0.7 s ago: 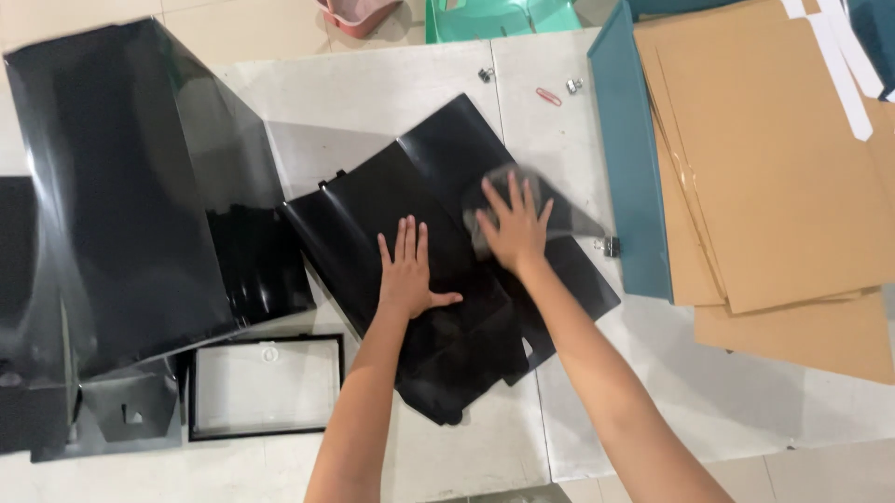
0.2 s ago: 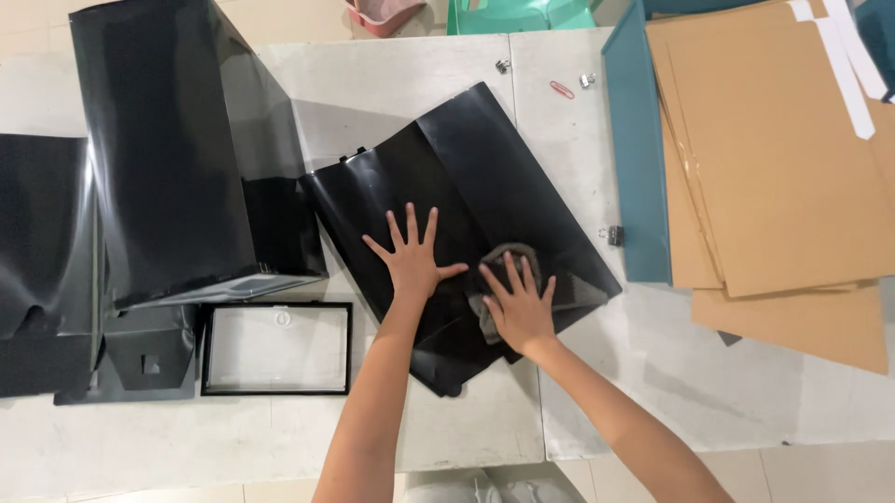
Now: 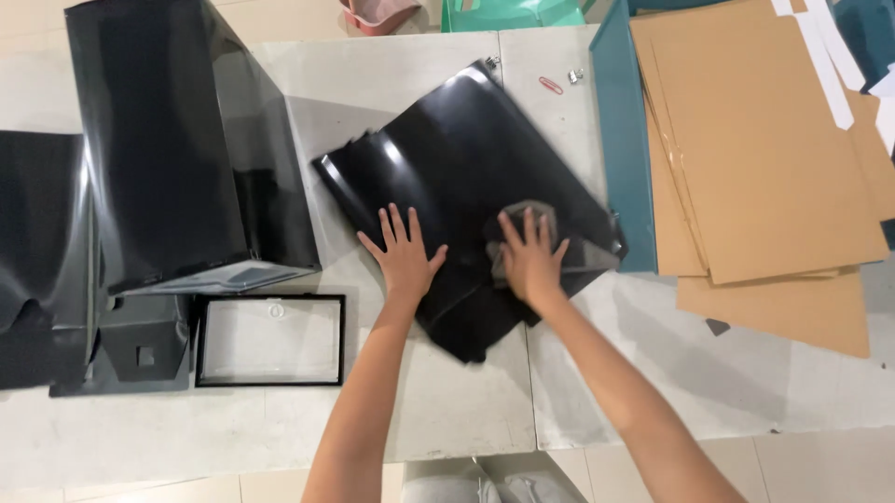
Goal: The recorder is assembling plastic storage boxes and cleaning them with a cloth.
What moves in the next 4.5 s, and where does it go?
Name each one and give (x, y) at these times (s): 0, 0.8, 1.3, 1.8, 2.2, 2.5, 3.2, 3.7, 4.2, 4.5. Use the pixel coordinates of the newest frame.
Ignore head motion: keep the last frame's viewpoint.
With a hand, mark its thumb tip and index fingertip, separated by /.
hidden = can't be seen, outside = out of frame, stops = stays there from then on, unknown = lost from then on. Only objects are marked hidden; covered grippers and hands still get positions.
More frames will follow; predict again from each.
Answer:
gray cleaning cloth: (534, 240) (507, 183) (457, 265) (476, 167) (462, 227) (480, 140) (452, 183) (437, 201) (438, 122) (421, 199)
flat black plastic box sheet: (464, 207) (487, 199) (480, 192) (480, 197) (479, 199) (482, 198) (484, 194) stops
left hand: (444, 249)/(408, 209) (441, 303)/(398, 232) (412, 283)/(384, 223) (415, 286)/(386, 223) (418, 295)/(382, 211) (419, 292)/(384, 207) (429, 296)/(385, 211) (430, 294)/(387, 209) (432, 296)/(394, 212) (432, 297)/(393, 215)
right hand: (503, 248)/(502, 213) (468, 190)/(469, 160) (426, 289)/(417, 259) (442, 175)/(443, 147) (427, 243)/(427, 214) (442, 144)/(444, 113) (417, 202)/(415, 171) (407, 236)/(397, 207) (400, 137)/(394, 108) (398, 229)/(381, 204)

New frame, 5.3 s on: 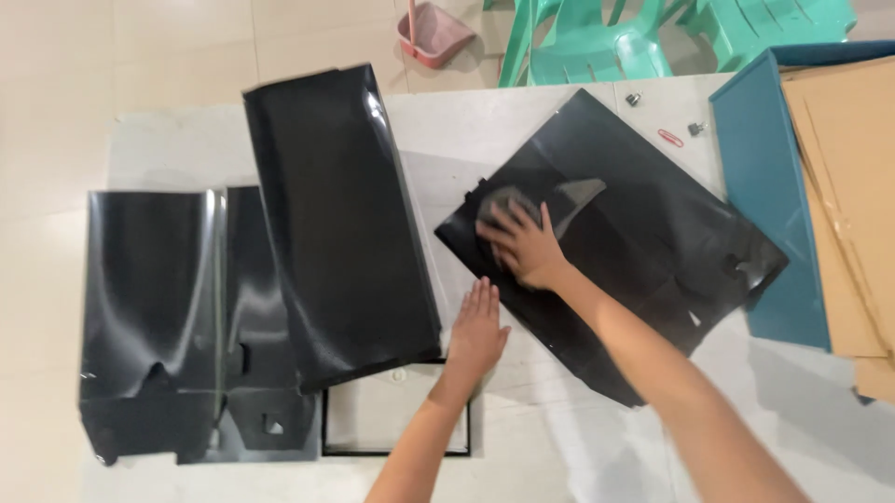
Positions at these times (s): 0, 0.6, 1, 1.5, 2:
gray cleaning cloth: (524, 212) (503, 221) (489, 217) (515, 208) (588, 344)
left hand: (509, 328)/(491, 286) (503, 332)/(493, 291) (501, 329)/(488, 293) (498, 325)/(490, 282) (540, 334)/(485, 278)
right hand: (498, 252)/(483, 225) (483, 255)/(465, 229) (459, 248)/(440, 224) (477, 243)/(469, 215) (566, 379)/(548, 353)

